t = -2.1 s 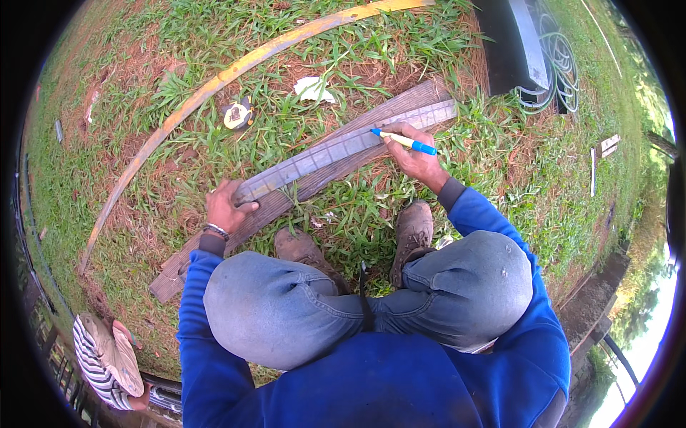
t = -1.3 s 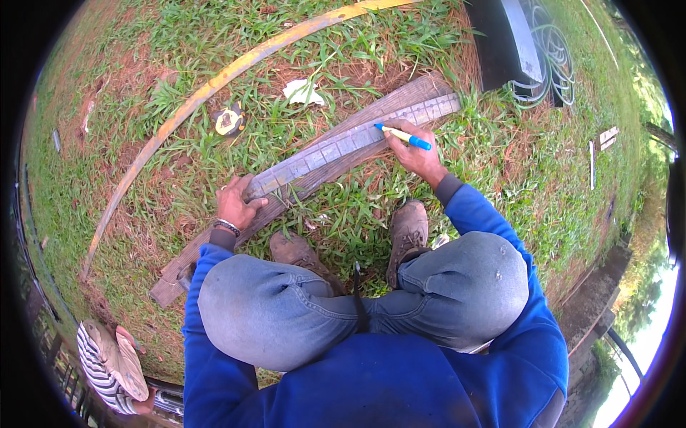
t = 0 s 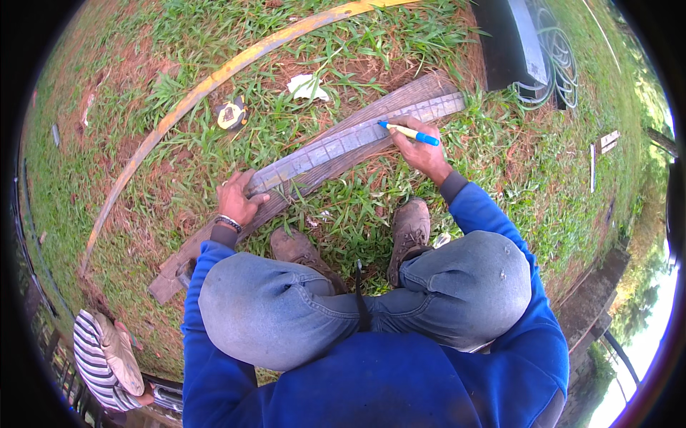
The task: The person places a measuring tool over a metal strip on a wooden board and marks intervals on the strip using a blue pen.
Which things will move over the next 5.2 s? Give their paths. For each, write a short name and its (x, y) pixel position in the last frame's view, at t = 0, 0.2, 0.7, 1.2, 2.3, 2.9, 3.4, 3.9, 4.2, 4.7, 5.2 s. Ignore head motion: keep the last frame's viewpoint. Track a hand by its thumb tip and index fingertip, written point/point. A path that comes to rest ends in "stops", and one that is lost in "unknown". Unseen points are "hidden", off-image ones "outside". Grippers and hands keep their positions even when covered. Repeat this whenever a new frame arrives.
yellow and blue marker pen: (407, 132) (394, 139) (391, 138) (393, 135) (375, 143) (375, 141) (358, 150) (358, 151) (358, 149) (373, 137) (342, 149)
blue marker cap: (428, 139) (413, 146) (409, 145) (412, 142) (394, 148) (394, 147) (377, 157) (376, 157) (377, 155) (399, 139) (364, 151)
right hand: (392, 132)/(391, 124) (379, 139)/(378, 130) (376, 138)/(376, 130) (379, 135)/(378, 127) (361, 144)/(359, 135) (361, 143)/(360, 136) (346, 154)/(341, 140) (345, 153)/(341, 143) (346, 152)/(342, 141) (356, 143)/(351, 133) (331, 157)/(325, 147)

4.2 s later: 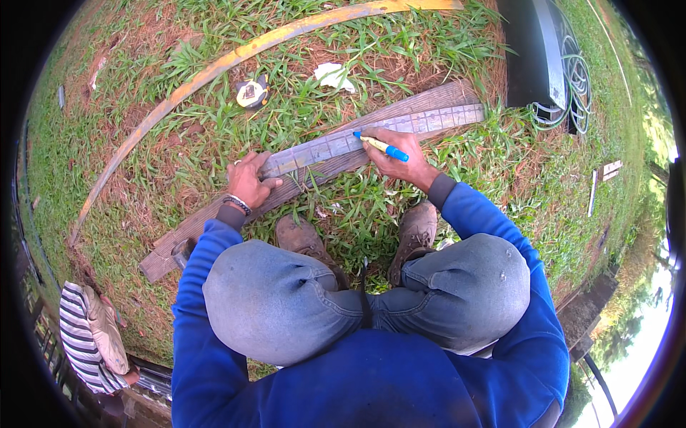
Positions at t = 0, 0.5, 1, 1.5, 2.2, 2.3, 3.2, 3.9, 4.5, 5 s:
yellow and blue marker pen: (379, 146) (397, 135) (364, 144) (360, 145) (362, 146) (363, 145) (344, 152) stops
blue marker cap: (398, 154) (424, 141) (386, 148) (381, 151) (384, 151) (384, 151) (364, 157) stops
right hand: (367, 146)/(364, 135) (380, 139)/(376, 129) (352, 150)/(347, 139) (350, 149)/(346, 140) (351, 148)/(345, 138) (351, 149)/(346, 139) (333, 158)/(325, 145) stops

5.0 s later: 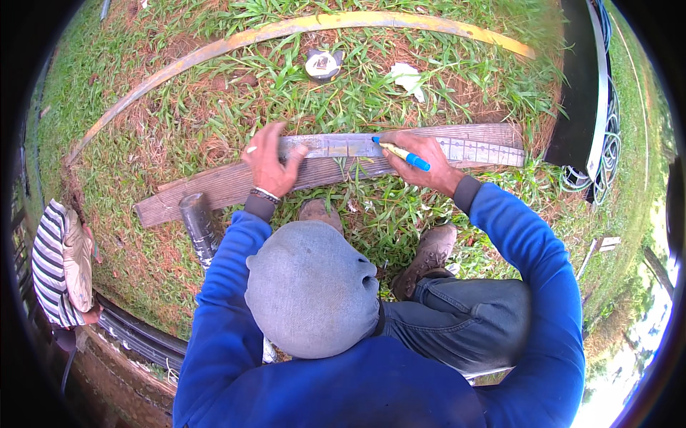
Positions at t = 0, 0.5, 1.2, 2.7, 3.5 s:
yellow and blue marker pen: (400, 153) (386, 152) (385, 155) (366, 153) (366, 153)
blue marker cap: (418, 163) (404, 161) (404, 164) (384, 162) (384, 162)
left hand: (309, 151)/(292, 127) (270, 142)/(269, 146) stops
right hand: (387, 154)/(383, 141) (374, 154)/(368, 140) (376, 159)/(367, 143) (354, 157)/(347, 141) (355, 157)/(348, 142)

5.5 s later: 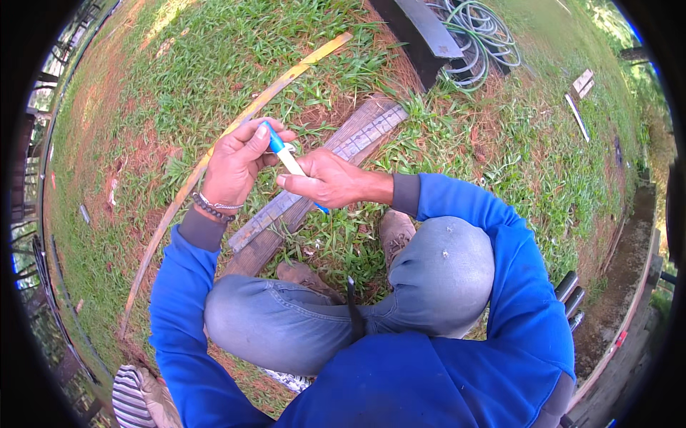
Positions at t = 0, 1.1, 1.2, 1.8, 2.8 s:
yellow and blue marker pen: (292, 164) (308, 153) (310, 149) (295, 148) (225, 280)
blue marker cap: (272, 137) (259, 150) (258, 151) (250, 150) (215, 298)
left hand: (262, 131)/(279, 125) (262, 146)/(269, 141) (262, 147)/(268, 140) (263, 138)/(275, 141) (225, 291)/(222, 257)
right hand: (281, 184)/(306, 192) (284, 165)/(280, 148) (284, 165)/(280, 147) (300, 156)/(291, 139) (259, 299)/(182, 251)

